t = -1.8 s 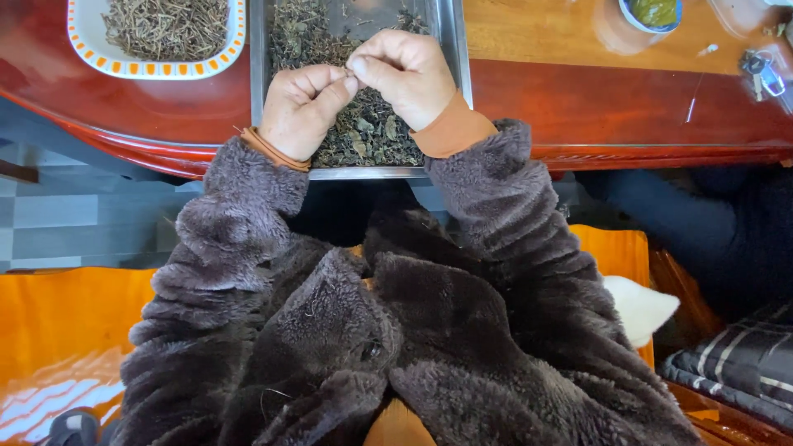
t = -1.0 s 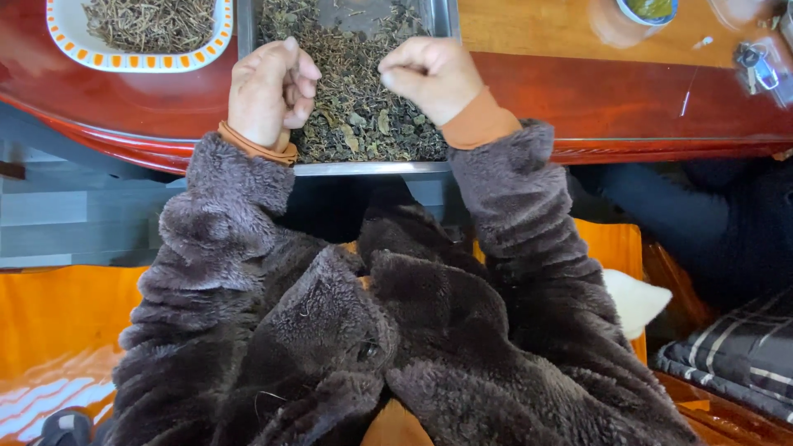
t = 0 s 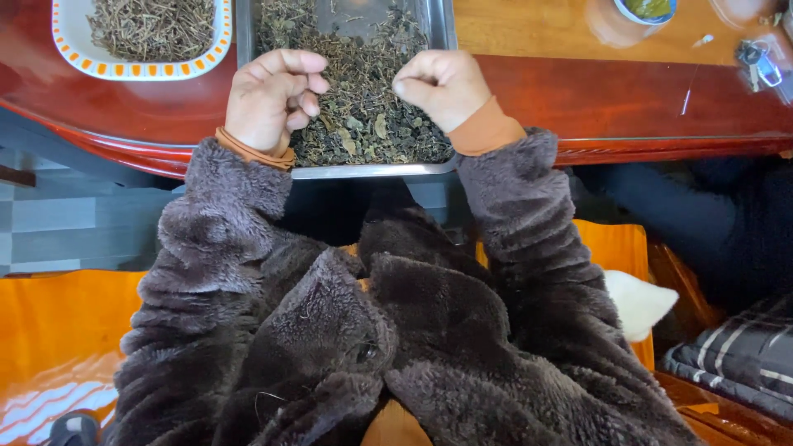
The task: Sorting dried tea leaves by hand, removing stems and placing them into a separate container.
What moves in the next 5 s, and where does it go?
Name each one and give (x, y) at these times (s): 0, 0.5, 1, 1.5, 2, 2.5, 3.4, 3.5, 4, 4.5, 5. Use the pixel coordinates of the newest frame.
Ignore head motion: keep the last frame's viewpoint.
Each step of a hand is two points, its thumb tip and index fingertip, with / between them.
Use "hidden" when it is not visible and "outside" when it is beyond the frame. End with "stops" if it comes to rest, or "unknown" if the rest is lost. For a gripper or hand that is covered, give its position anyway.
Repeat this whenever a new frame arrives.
left hand: (304, 79)/(323, 61) (341, 82)/(332, 92) (344, 95)/(337, 102) (372, 87)/(362, 89) (362, 88)/(359, 91) (359, 83)/(355, 93) (350, 70)/(345, 68) (360, 77)/(350, 60) (351, 70)/(350, 77) (299, 46)/(306, 71) (298, 51)/(300, 70)
right hand: (394, 82)/(394, 87) (384, 81)/(392, 92) (403, 47)/(412, 86) (423, 61)/(428, 57) (399, 69)/(395, 66) (388, 85)/(389, 89) (388, 68)/(390, 77) (387, 67)/(388, 77) (377, 68)/(378, 78) (364, 76)/(358, 81) (346, 68)/(351, 75)

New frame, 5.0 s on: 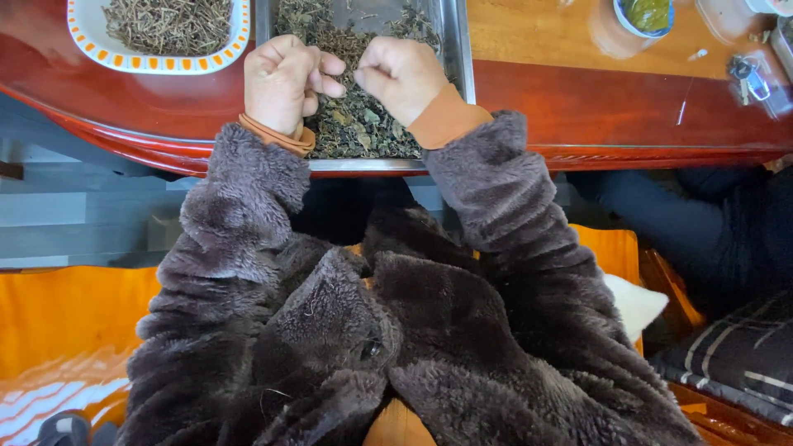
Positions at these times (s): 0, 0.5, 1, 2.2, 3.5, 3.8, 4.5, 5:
left hand: (314, 53)/(317, 71) (323, 48)/(315, 72) (315, 47)/(310, 54) (317, 47)/(335, 58) (348, 72)/(354, 70) (352, 75)/(355, 72) (348, 70)/(344, 81) (320, 70)/(323, 77)
right hand: (359, 71)/(363, 78) (421, 39)/(426, 37) (376, 80)/(371, 70) (371, 81)/(395, 92) (373, 58)/(372, 75) (378, 52)/(377, 70) (379, 62)/(385, 74) (380, 73)/(385, 81)

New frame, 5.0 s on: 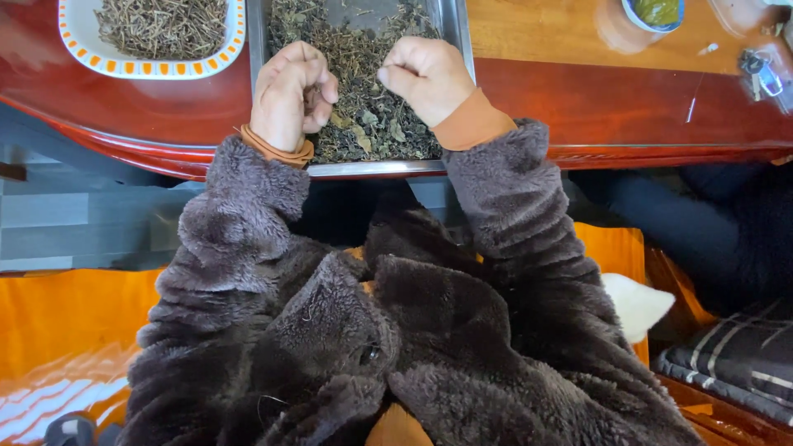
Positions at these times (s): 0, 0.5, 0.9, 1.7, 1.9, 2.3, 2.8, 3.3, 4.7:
left hand: (320, 71)/(323, 78) (319, 61)/(328, 76) (360, 80)/(358, 77) (336, 62)/(328, 76) (323, 58)/(327, 74) (331, 59)/(331, 78) (335, 63)/(334, 82) (336, 65)/(334, 81) (345, 68)/(340, 83)
right hand: (382, 72)/(387, 80) (390, 58)/(401, 72) (363, 59)/(374, 76) (402, 102)/(402, 100) (412, 89)/(423, 100) (463, 54)/(463, 53) (418, 89)/(413, 80) (421, 90)/(420, 96) (443, 61)/(444, 79)

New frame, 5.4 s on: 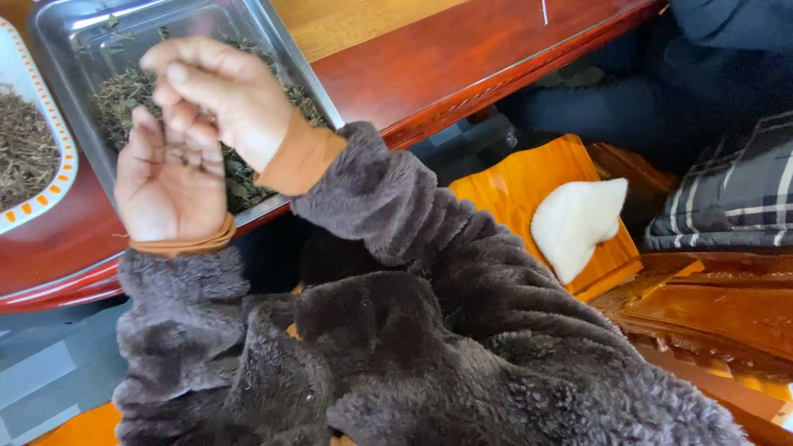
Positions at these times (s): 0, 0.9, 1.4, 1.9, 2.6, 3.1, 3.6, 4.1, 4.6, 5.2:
metal tray of dried tea leaves: (186, 105) (186, 105) (174, 130) (187, 115) (188, 113) (196, 138) (202, 147) (203, 154) stops
left hand: (143, 124)/(152, 107) (171, 134)/(194, 123) outside unknown
right hand: (173, 78)/(148, 67) (138, 191)/(82, 64) (275, 105)/(276, 85) (298, 95)/(299, 63) (295, 107)/(301, 65) (302, 126)/(304, 86) (292, 64)/(296, 75) (177, 140)/(222, 150) (235, 146)/(257, 156) (241, 166)/(253, 172)

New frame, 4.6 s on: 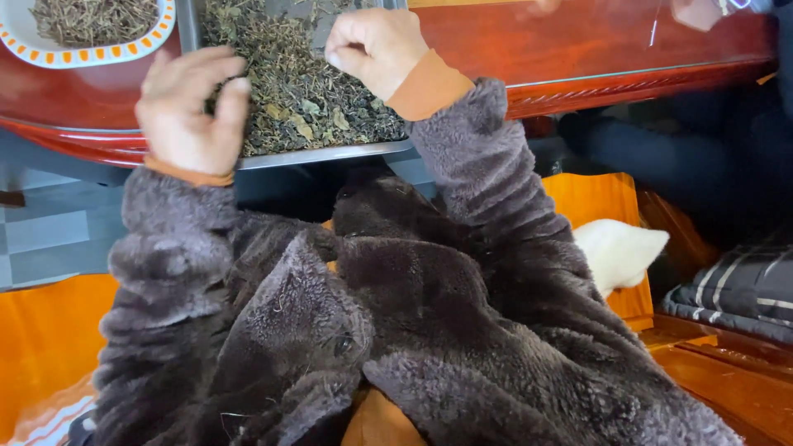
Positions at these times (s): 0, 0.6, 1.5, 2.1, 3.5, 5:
left hand: (243, 79)/(241, 65) (311, 82)/(307, 73) (294, 72)/(281, 70) (242, 63)/(262, 77) (288, 86)/(286, 88) (270, 74)/(272, 78)
right hand: (331, 50)/(349, 65) (329, 72)/(338, 81) (338, 53)/(349, 57) (349, 48)/(335, 45) (331, 72)/(337, 82) (347, 57)/(348, 70)

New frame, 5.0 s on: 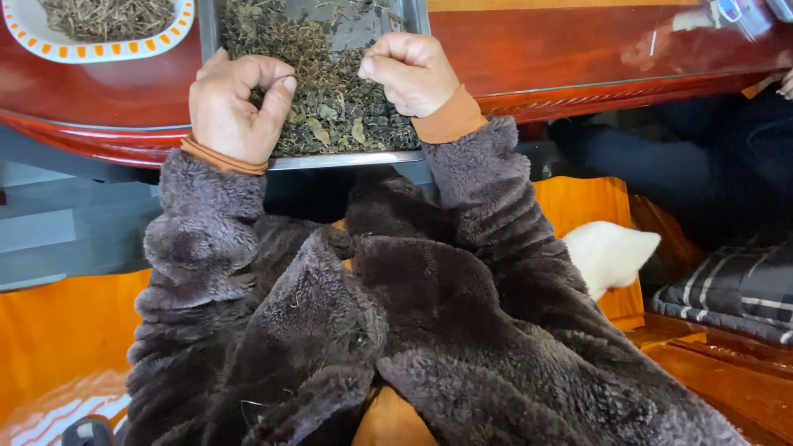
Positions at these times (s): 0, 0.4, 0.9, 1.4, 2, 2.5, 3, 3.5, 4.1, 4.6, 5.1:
left hand: (289, 76)/(290, 80) (242, 76)/(246, 65) (302, 52)/(299, 34) (303, 68)/(287, 52) (303, 63)/(297, 68) (307, 73)/(297, 72) (346, 94)/(338, 67) (315, 59)/(313, 77) (248, 49)/(243, 57) (248, 47)/(249, 35) (254, 52)/(251, 33)
right hand: (363, 61)/(364, 73) (362, 73)/(365, 70) (359, 69)/(360, 68) (361, 69)/(360, 68) (360, 70)/(360, 69) (365, 70)/(365, 68) (362, 70)/(363, 70) (362, 71)/(362, 70) (333, 90)/(333, 90) (370, 45)/(361, 67) (385, 43)/(380, 40)

